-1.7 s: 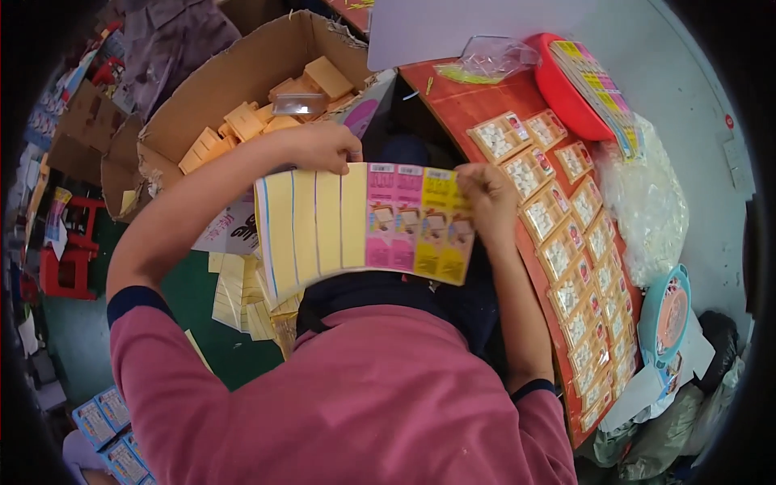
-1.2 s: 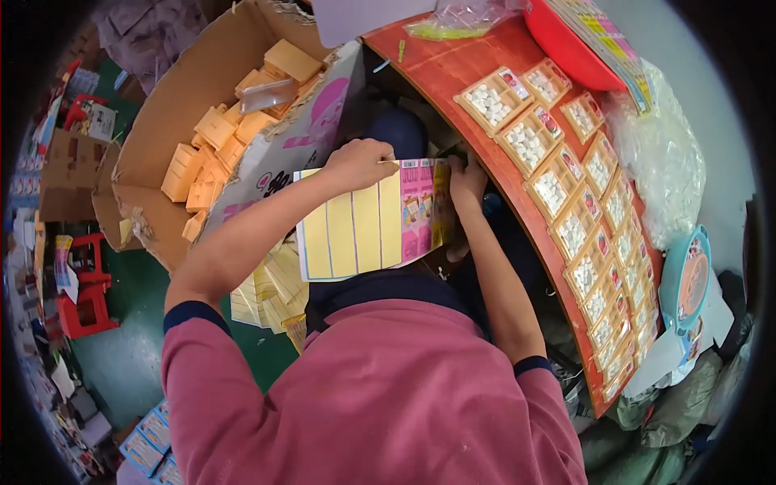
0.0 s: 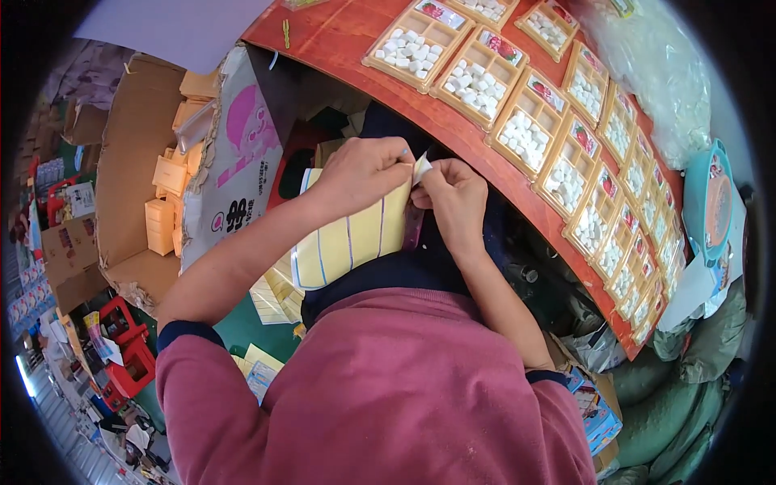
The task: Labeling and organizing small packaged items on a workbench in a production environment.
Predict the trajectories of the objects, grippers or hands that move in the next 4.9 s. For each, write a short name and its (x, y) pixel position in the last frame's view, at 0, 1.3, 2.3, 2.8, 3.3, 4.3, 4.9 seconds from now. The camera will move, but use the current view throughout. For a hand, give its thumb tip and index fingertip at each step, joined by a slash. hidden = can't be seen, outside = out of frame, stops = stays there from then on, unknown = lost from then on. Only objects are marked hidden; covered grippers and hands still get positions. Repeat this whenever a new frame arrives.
yellow label backing sheet: (358, 230) (347, 211) stops
pink label strip: (417, 200) (510, 243) (402, 41) (395, 45) (377, 57) (386, 61) (390, 69)
orange box of white candies: (418, 42) (434, 34) (349, 57) (349, 57) (349, 57) (355, 74) (356, 83)
left hand: (400, 167)/(396, 167) (438, 68)/(439, 15) (339, 39)/(340, 35) (346, 52)/(335, 34) (334, 66)/(319, 60) (363, 79)/(350, 89) (358, 84)/(362, 84)
right hand: (426, 169)/(420, 175) (599, 221)/(593, 222) (471, 14)/(473, 17) (445, 33)/(462, 19) (425, 46)/(437, 23) (424, 47)/(425, 28) (435, 48)/(438, 38)

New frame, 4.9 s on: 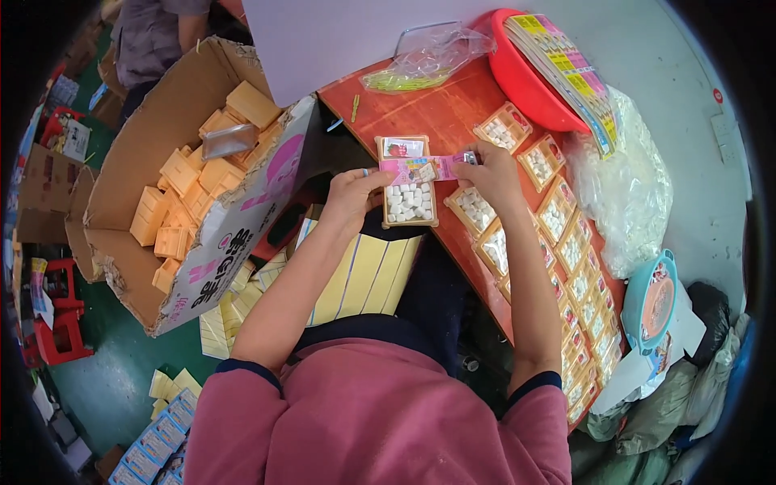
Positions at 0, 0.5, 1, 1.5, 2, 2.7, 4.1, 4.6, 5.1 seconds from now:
pink label strip: (417, 170) (411, 162) (411, 150) (423, 163) (420, 163) (416, 162) (332, 181) (335, 181) (324, 180)
orange box of white candies: (407, 181) (397, 170) (404, 157) (409, 169) (404, 169) (390, 169) (347, 190) (346, 190) (336, 188)
left hand: (389, 173)/(390, 173) (381, 162)/(378, 162) (387, 156)/(374, 155) (379, 154)/(386, 154) (376, 153)/(372, 135) (390, 169)/(389, 156) (327, 167)/(357, 157) (337, 160)/(365, 162) (320, 159)/(345, 161)
right hand: (456, 165)/(460, 157) (452, 162)/(453, 156) (439, 146)/(425, 150) (443, 157)/(439, 151) (439, 160)/(429, 156) (435, 160)/(442, 151) (362, 172)/(376, 180) (366, 163)/(371, 176) (380, 157)/(373, 158)

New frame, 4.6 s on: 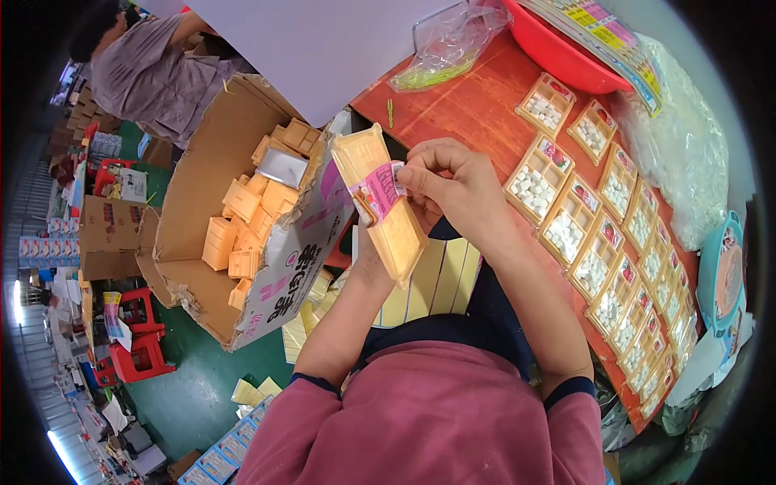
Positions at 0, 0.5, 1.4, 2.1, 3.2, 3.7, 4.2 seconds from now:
pink label strip: (380, 192) (369, 193) (388, 182) (377, 196) (381, 199) (382, 190) (426, 124)
orange box of white candies: (381, 204) (370, 205) (373, 200) (379, 205) (385, 209) (383, 201) (424, 137)
left hand: (380, 169)/(407, 167) (362, 173)/(385, 170) (361, 175)/(381, 166) (383, 175)/(403, 172) (373, 177)/(408, 166) (372, 180)/(405, 168) (405, 113)/(410, 110)
right hand: (404, 170)/(413, 181) (414, 162)/(410, 163) (417, 163)/(409, 165) (401, 178)/(411, 187) (405, 185)/(421, 176) (418, 171)/(419, 167) (481, 178)/(475, 176)

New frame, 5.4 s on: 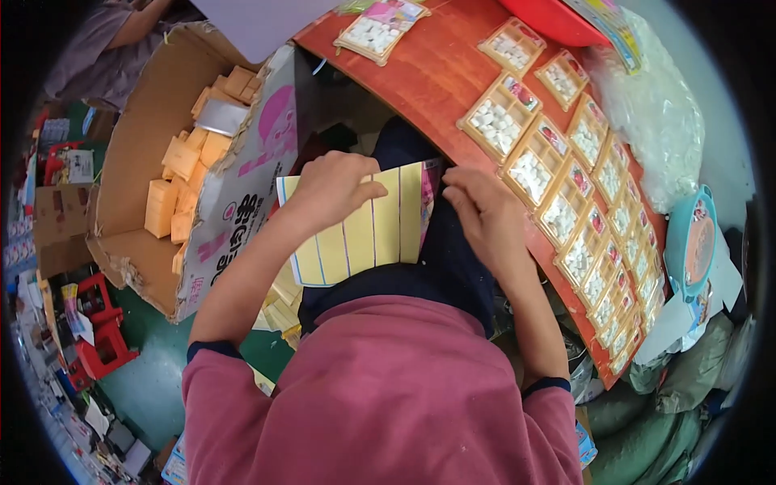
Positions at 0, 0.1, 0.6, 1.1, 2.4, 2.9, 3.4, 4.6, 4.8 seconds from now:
yellow label backing sheet: (361, 226) (347, 222) (352, 226) (346, 227) (384, 213) stops
pink label strip: (429, 194) (419, 184) (408, 199) (409, 205) (532, 252) (527, 169) (475, 118) (432, 130) (437, 131)
orange box of white candies: (500, 116) (500, 116) (500, 116) (500, 116) (499, 118) (457, 120) (456, 129) (429, 141) (433, 142)
left hand: (377, 190)/(364, 178) (358, 189)/(347, 178) (379, 157)/(372, 157) (377, 156)/(368, 158) (496, 158)/(505, 107) (453, 157)/(439, 92) (428, 109)/(418, 95) (398, 129)/(399, 135) (418, 134)/(414, 141)
right hand: (456, 189)/(457, 171) (433, 202)/(431, 184) (418, 176)/(405, 146) (411, 176)/(401, 152) (594, 254)/(594, 233) (589, 167)/(586, 141) (522, 114)/(527, 103) (466, 125)/(476, 106) (467, 124)/(477, 106)

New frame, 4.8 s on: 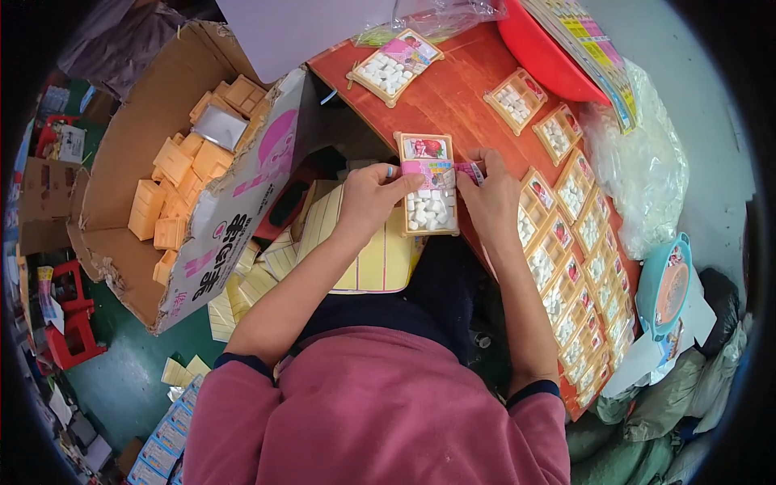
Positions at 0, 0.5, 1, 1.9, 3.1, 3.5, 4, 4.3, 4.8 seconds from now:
yellow label backing sheet: (367, 251) (367, 251) (367, 251) (367, 251) (367, 251) (371, 246) (344, 256) (340, 255) (348, 256)
pink label strip: (433, 173) (416, 174) (373, 179) (368, 170) (417, 49) (411, 45) stops
yellow label strip: (423, 237) (423, 237) (423, 237) (423, 237) (423, 237) (424, 230) (394, 245) stops
orange box of white candies: (428, 184) (417, 185) (365, 192) (360, 180) (398, 58) stops
orange box of white candies: (533, 204) (533, 204) (533, 204) (533, 204) (538, 208) (502, 178) stops
left hand: (416, 175)/(410, 180) (384, 174)/(408, 173) (362, 173)/(396, 175) (363, 166)/(396, 176) (405, 39)/(394, 29) (399, 193)/(386, 179) (371, 188)/(367, 187) stops
right hand: (463, 171)/(475, 154) (448, 167)/(449, 167) (388, 181)/(410, 189) (389, 177)/(415, 176) (481, 247)/(505, 226) (497, 225)/(492, 200) (403, 209)/(397, 183) (402, 214)/(389, 187) (407, 213)/(399, 181)

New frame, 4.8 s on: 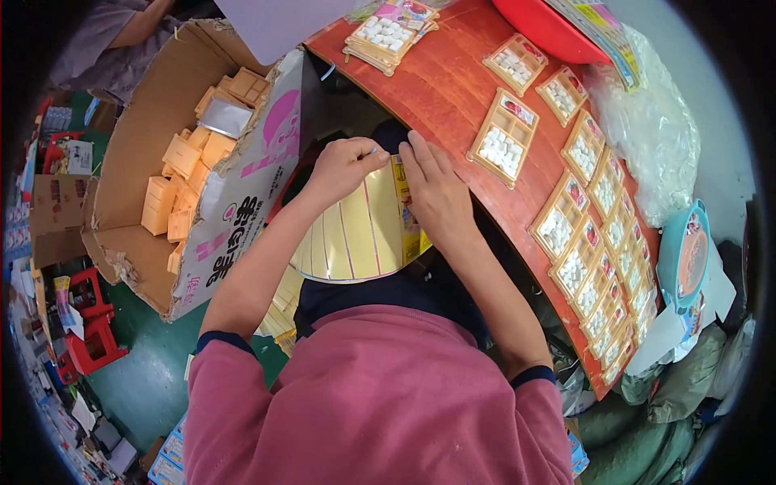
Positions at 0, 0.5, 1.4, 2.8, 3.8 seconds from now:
yellow label backing sheet: (358, 226) (368, 207) (394, 222) stops
yellow label strip: (409, 212) (428, 228) (533, 147) (446, 151) (423, 144)
orange box of white candies: (503, 137) (503, 137) (503, 137) (437, 157) (403, 154)
left hand: (384, 156)/(379, 160) (379, 146)/(367, 150) (486, 110)/(478, 100) (413, 141)/(406, 146) (388, 152)/(416, 154)
right hand: (416, 178)/(404, 146) (445, 253)/(449, 249) (566, 170)/(580, 170) (478, 154)/(498, 140) (423, 137)/(430, 139)

